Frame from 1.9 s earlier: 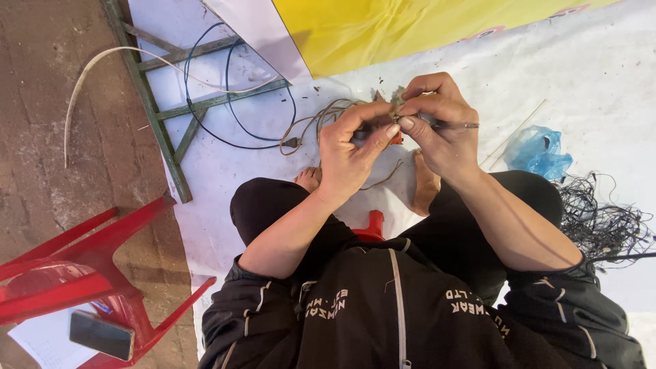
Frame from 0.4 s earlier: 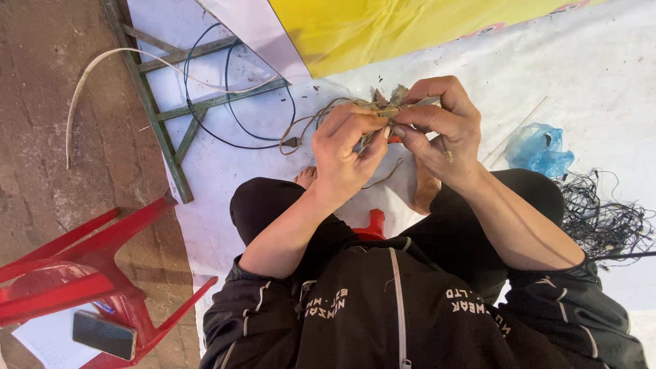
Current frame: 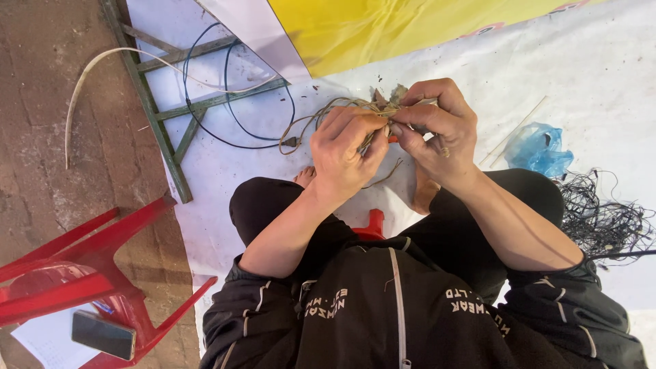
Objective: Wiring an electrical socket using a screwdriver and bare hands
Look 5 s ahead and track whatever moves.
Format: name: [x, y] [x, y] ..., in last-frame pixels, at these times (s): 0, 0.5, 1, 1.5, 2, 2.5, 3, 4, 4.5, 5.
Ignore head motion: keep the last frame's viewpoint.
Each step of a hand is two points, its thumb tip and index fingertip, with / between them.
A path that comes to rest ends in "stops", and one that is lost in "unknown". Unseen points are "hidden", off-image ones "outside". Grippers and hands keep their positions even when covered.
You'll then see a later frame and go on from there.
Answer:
blue and orange screwdriver: [441, 145] [444, 146] [445, 132] [442, 124] [442, 123] [440, 127] [446, 122] [440, 128] [442, 126] [440, 122]
tan power cord with plug: [333, 109] [329, 110] [330, 108] [366, 151] [370, 154] stops
left hand: [381, 118]/[388, 125] [385, 123]/[386, 123] [385, 125]/[388, 124] [388, 133]/[387, 129] [386, 132]/[386, 133] [385, 137]/[383, 136] [389, 137]/[391, 135] [384, 137]/[384, 137] [385, 137]/[388, 136] [386, 132]/[388, 131]
right hand: [390, 122]/[392, 118] [389, 120]/[393, 116] [389, 124]/[392, 119] [390, 126]/[391, 120] [391, 130]/[395, 125] [388, 137]/[393, 132] [394, 132]/[398, 127] [389, 138]/[393, 132] [391, 138]/[396, 133] [390, 131]/[394, 128]

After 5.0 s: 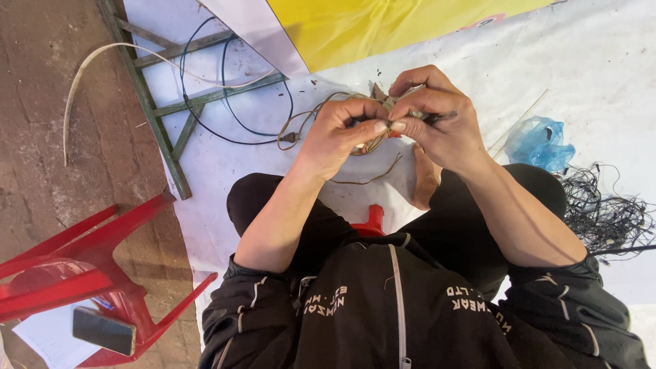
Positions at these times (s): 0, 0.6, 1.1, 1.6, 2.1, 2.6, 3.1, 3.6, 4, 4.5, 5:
blue and orange screwdriver: [439, 117] [441, 119] [440, 117] [447, 115] [447, 119] [447, 120] [444, 118] [443, 118] [443, 105] [437, 89] [436, 145]
white round lamp socket: [360, 147] [368, 123] [375, 102] [384, 102] [386, 103] [388, 104] [387, 109] [385, 111] [372, 101] [354, 90] [345, 87]
tan power cord with plug: [371, 148] [369, 140] [371, 139] [367, 142] [367, 146] [367, 148] [359, 126] [333, 106] [365, 136] [368, 124] [364, 122]
small beige socket cap: hidden hidden hidden hidden hidden hidden hidden hidden [415, 100] [411, 81] [417, 54]
left hand: [384, 127]/[387, 126] [383, 118]/[385, 119] [372, 122]/[384, 73] [384, 118]/[387, 81] [389, 130]/[375, 93] [392, 127]/[381, 91] [397, 131]/[389, 97] [395, 129]/[384, 96] [385, 125]/[372, 79] [370, 110]/[352, 70] [361, 103]/[345, 76]
right hand: [389, 126]/[392, 123] [388, 118]/[392, 111] [389, 119]/[394, 113] [394, 118]/[402, 112] [395, 120]/[404, 114] [395, 119]/[405, 114] [394, 123]/[400, 111] [389, 129]/[396, 120] [398, 111]/[395, 96] [405, 97]/[407, 67] [429, 101]/[413, 72]

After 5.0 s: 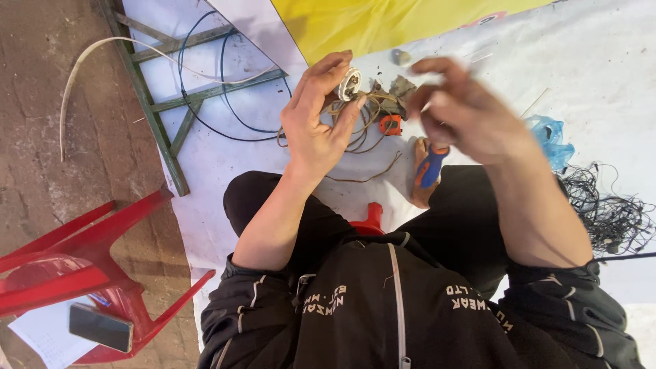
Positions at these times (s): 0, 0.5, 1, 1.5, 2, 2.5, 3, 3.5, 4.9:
blue and orange screwdriver: [439, 144] [439, 119] [436, 120] [439, 112] [437, 112] [438, 109] [456, 128] [454, 117] [344, 127]
white round lamp socket: [348, 84] [354, 89] [377, 105] [379, 109] [379, 109] [373, 96] [348, 88] [280, 68] [244, 61]
tan power cord with plug: [367, 119] [372, 120] [380, 138] [362, 139] [362, 132] [375, 134] [368, 124] [343, 120] [323, 121]
left hand: [364, 100]/[349, 72] [368, 103]/[354, 76] [381, 108]/[387, 85] [382, 117]/[388, 86] [379, 121]/[387, 88] [373, 119]/[375, 77] [355, 103]/[347, 64] [297, 82]/[268, 49] [270, 75]/[227, 49]
right hand: [433, 98]/[417, 69] [393, 116]/[390, 107] [380, 119]/[384, 113] [385, 117]/[389, 113] [383, 118]/[387, 114] [383, 112]/[386, 106] [450, 115]/[441, 76] [425, 123]/[422, 72] [373, 172]/[360, 135]

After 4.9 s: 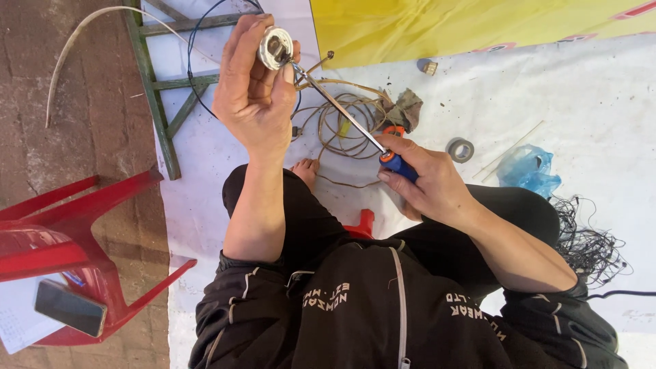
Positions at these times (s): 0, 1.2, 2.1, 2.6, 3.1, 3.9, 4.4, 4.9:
blue and orange screwdriver: [361, 130] [363, 128] [375, 108] [383, 91] [382, 88] [374, 91] [367, 89] [367, 84]
white round lamp socket: [276, 48] [283, 48] [282, 51] [284, 38] [278, 32] [271, 25] [264, 21] [260, 21]
left hand: [297, 67]/[263, 33] [289, 69]/[271, 36] [283, 78]/[272, 39] [286, 62]/[274, 24] [276, 52]/[266, 17] [267, 43]/[256, 9] [263, 38]/[252, 4] [256, 37]/[246, 4]
right hand: [384, 179]/[376, 140] [382, 187]/[376, 140] [397, 149]/[416, 116] [411, 140]/[433, 97] [413, 132]/[431, 100] [412, 131]/[419, 115] [414, 135]/[406, 113] [398, 144]/[425, 103]

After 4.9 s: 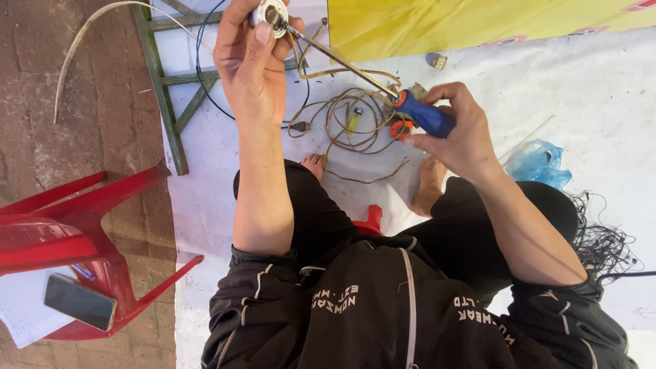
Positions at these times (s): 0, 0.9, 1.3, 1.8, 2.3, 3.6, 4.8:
blue and orange screwdriver: [373, 83] [371, 86] [377, 81] [373, 84] [366, 95] [363, 101] [362, 109]
white round lamp socket: [270, 17] [261, 17] [267, 21] [263, 28] [261, 32] [267, 36] [269, 43]
tan power cord with plug: [355, 119] [353, 118] [349, 121] [344, 121] stops
left hand: [266, 33]/[256, 1] [255, 37]/[244, 3] [263, 35]/[251, 3] [250, 35]/[251, 9] [248, 33]/[250, 13] [243, 29]/[251, 18] [255, 33]/[258, 29]
right hand: [403, 143]/[431, 101] [426, 129]/[417, 115] [423, 119]/[426, 91] [409, 120]/[428, 89] [399, 140]/[415, 115] [401, 138]/[393, 120] [395, 152]/[388, 126]

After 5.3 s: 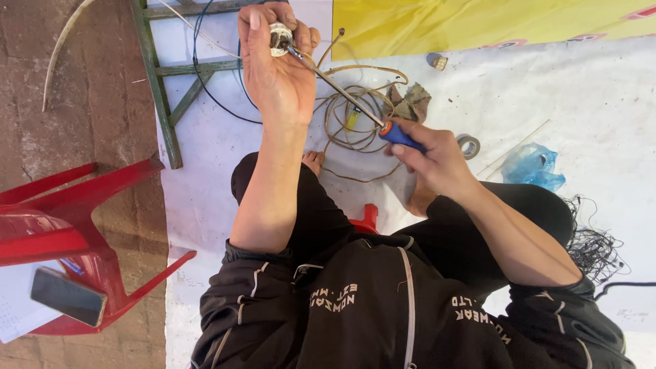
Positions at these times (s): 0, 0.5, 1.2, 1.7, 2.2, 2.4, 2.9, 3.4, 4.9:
blue and orange screwdriver: [365, 112] [364, 131] [475, 104] [528, 117] [506, 123] [493, 132] [467, 141] [477, 121] [451, 104]
white round lamp socket: [279, 39] [282, 43] [382, 88] [415, 106] [419, 121] [418, 121] [416, 120] [416, 116] [406, 109]
tan power cord with plug: [354, 118] [353, 116] [390, 131] [409, 143] [406, 149] [409, 147] [410, 148] [404, 145] [403, 146]
left hand: [255, 20]/[268, 25] [261, 23]/[273, 30] [381, 108]/[390, 64] [413, 124]/[411, 86] [414, 115]/[426, 108] [412, 114]/[426, 109] [418, 125]/[426, 107] [419, 121]/[414, 103] [397, 120]/[424, 91]
right hand: [396, 151]/[386, 121] [403, 160]/[373, 157] [410, 128]/[414, 96] [446, 132]/[459, 124] [420, 131]/[432, 123] [419, 133]/[431, 127] [415, 135]/[424, 130] [411, 130]/[423, 124] [410, 127]/[414, 122]

